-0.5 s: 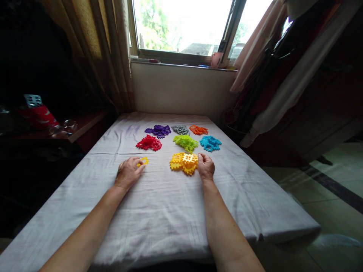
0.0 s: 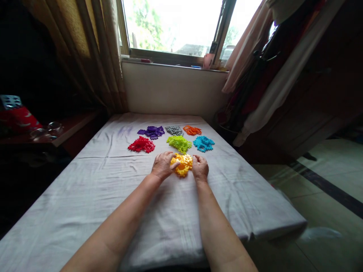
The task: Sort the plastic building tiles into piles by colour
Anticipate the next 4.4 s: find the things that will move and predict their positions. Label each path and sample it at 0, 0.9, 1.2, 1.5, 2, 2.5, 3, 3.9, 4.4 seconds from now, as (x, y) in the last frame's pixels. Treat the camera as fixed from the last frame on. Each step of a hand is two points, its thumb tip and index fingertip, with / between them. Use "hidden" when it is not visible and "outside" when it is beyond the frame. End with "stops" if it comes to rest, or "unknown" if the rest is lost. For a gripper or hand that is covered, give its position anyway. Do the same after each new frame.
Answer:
pile of yellow tiles: (183, 165) (197, 163) (206, 161) (205, 166) (200, 165) (160, 160) (166, 162) (147, 163) (147, 163)
pile of blue tiles: (204, 144) (204, 144) (204, 144) (204, 144) (204, 144) (204, 144) (201, 145) (175, 169) (175, 169)
pile of orange tiles: (192, 131) (192, 131) (192, 131) (192, 131) (192, 131) (192, 131) (192, 131) (185, 130) (153, 130)
pile of grey tiles: (174, 131) (174, 131) (174, 131) (174, 131) (174, 131) (174, 131) (174, 131) (174, 131) (154, 123)
pile of lime green tiles: (179, 144) (179, 144) (179, 144) (179, 144) (179, 144) (179, 144) (179, 144) (179, 144) (153, 144)
left hand: (176, 163)/(175, 159) (132, 168)/(134, 164) (132, 168)/(134, 165) (132, 168)/(134, 164) (124, 163)/(126, 160) (125, 164)/(126, 160) (172, 181)/(175, 165) (132, 151)/(126, 145) (134, 151)/(129, 145)
right hand: (194, 157)/(192, 156) (177, 167)/(179, 164) (192, 161)/(193, 158) (207, 148)/(206, 145) (209, 151)/(207, 152) (172, 138)/(169, 136) (202, 138)/(202, 138) (183, 124)/(184, 125) (151, 136)/(148, 134)

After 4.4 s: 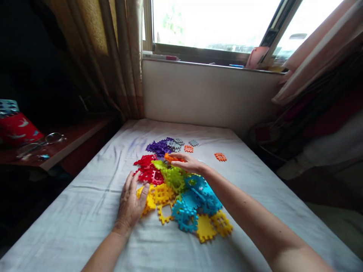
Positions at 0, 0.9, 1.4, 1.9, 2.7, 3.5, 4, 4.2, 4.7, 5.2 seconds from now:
pile of yellow tiles: (158, 198) (158, 198) (158, 198) (139, 215) hidden hidden hidden hidden hidden hidden
pile of blue tiles: (195, 202) (195, 202) (198, 193) (160, 211) (156, 220) (158, 231) (147, 184) (147, 182) (150, 200) (162, 238)
pile of orange tiles: (175, 159) (151, 180) (151, 180) (132, 186) (138, 169) (138, 169) hidden hidden hidden hidden
pile of grey tiles: (176, 145) (151, 166) (156, 161) (156, 161) (156, 161) (156, 161) hidden hidden hidden hidden
pile of lime green tiles: (172, 176) (174, 184) (174, 184) (158, 178) (166, 181) (166, 181) hidden hidden hidden hidden
pile of red tiles: (149, 170) (141, 177) (135, 170) (129, 171) (123, 180) (107, 193) (107, 193) hidden hidden hidden
pile of purple tiles: (161, 147) (139, 159) stops
left hand: (145, 186)/(139, 173) (143, 185)/(136, 171) (151, 190)/(144, 173) (134, 197)/(130, 178) (133, 200)/(131, 180) (143, 256)/(143, 206) (143, 200)/(141, 176) (132, 186)/(132, 166) (149, 193)/(144, 176) outside/(141, 234)
right hand: (170, 163)/(166, 158) (153, 163)/(152, 159) (214, 182)/(216, 177) (141, 182)/(148, 168) (183, 161)/(185, 157) outside/(183, 210) (155, 192)/(161, 169) (170, 174)/(176, 156) (154, 177)/(162, 166) outside/(176, 221)

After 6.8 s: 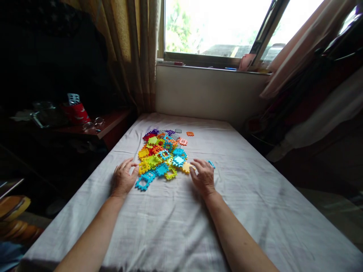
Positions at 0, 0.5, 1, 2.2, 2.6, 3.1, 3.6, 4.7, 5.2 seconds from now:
solid blue tile: (162, 169) (159, 170) (209, 162) stops
solid blue tile: (179, 160) (179, 160) (179, 160) (226, 162) (219, 163) (219, 163) (219, 163) hidden hidden
blue window tile: hidden hidden hidden (177, 161) (177, 161) (176, 161) (219, 159) stops
blue frame tile: (142, 184) (142, 184) (142, 184) (142, 184) (142, 184) (142, 184) (142, 184) (144, 182) (166, 179)
left hand: (137, 167)/(137, 166) (136, 167)/(136, 168) (136, 166)/(135, 166) (136, 167)/(136, 166) (135, 167)/(135, 166) (136, 167)/(136, 166) (136, 167)/(137, 167) (142, 186)/(142, 176) (164, 185)/(163, 172)
right hand: (191, 167)/(189, 164) (159, 175)/(163, 170) (207, 166)/(210, 161) (223, 163)/(227, 161) (224, 164)/(223, 163) (176, 169)/(176, 163) (224, 162)/(223, 160) (215, 163)/(213, 162) (171, 176)/(169, 172)

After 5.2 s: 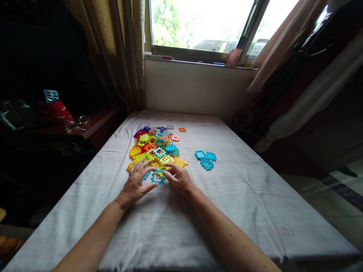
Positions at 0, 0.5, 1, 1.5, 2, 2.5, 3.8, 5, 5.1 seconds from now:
blue frame tile: (158, 176) (218, 158) (211, 159) (208, 159) (209, 160) hidden hidden hidden hidden
blue window tile: (143, 174) (144, 174) (144, 174) (143, 174) (149, 172) (184, 151) hidden hidden hidden
solid blue tile: (172, 149) (172, 149) (172, 149) (172, 149) (172, 149) (172, 149) (182, 150) (206, 146) (208, 147)
left hand: (157, 183)/(155, 170) (143, 180)/(140, 178) (143, 179)/(141, 177) (143, 181)/(140, 177) (144, 175)/(146, 174) (156, 178)/(157, 164) (154, 174)/(158, 173) stops
right hand: (163, 173)/(162, 169) (223, 157)/(222, 157) (218, 159)/(217, 158) (208, 158)/(204, 156) (170, 171)/(167, 164) (188, 157)/(186, 157) (183, 152)/(184, 149) (193, 147)/(196, 143) (186, 150)/(188, 147)

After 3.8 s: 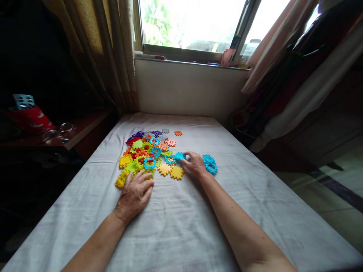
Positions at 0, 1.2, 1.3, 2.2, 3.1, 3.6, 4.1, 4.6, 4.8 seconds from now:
solid blue tile: (179, 156) (204, 151) (206, 152) hidden hidden hidden hidden hidden hidden
solid blue tile: hidden (177, 161) (177, 161) (204, 152) (204, 152) (204, 152) hidden hidden hidden
blue frame tile: (170, 159) (170, 159) (170, 159) (170, 159) (179, 150) (208, 150) (206, 151) hidden hidden
right hand: (180, 158)/(181, 154) (191, 151)/(194, 147) (184, 155)/(185, 152) (209, 149)/(207, 148) (180, 156)/(181, 150) (205, 149)/(209, 148) (166, 157)/(169, 153) (166, 157)/(166, 155) (165, 157)/(164, 156)

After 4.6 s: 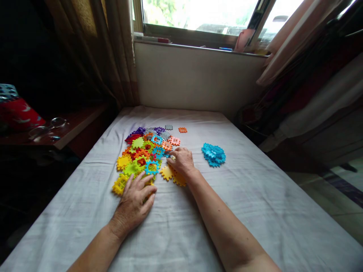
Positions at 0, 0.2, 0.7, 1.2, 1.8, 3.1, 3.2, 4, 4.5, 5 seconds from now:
blue tile: (167, 155) (167, 153) (178, 153) (213, 150) (213, 152) hidden hidden hidden hidden hidden
blue frame tile: (157, 140) (157, 140) (157, 140) (157, 140) (157, 141) (206, 148) (213, 151) hidden hidden hidden
blue window tile: (158, 152) (158, 152) (158, 152) (158, 152) (158, 152) (158, 152) (158, 152) (210, 152) (222, 160) (220, 160)
left hand: (151, 195)/(157, 191) (151, 195)/(157, 191) (151, 195)/(157, 191) (150, 194)/(156, 188) (138, 184)/(142, 179) stops
right hand: (169, 159)/(169, 156) (168, 159)/(167, 156) (177, 153)/(175, 154) (214, 146)/(212, 147) (163, 146)/(160, 140) (198, 148)/(198, 146) (183, 151)/(182, 149) (211, 146)/(209, 146) (227, 157)/(223, 156) (208, 150)/(205, 150)

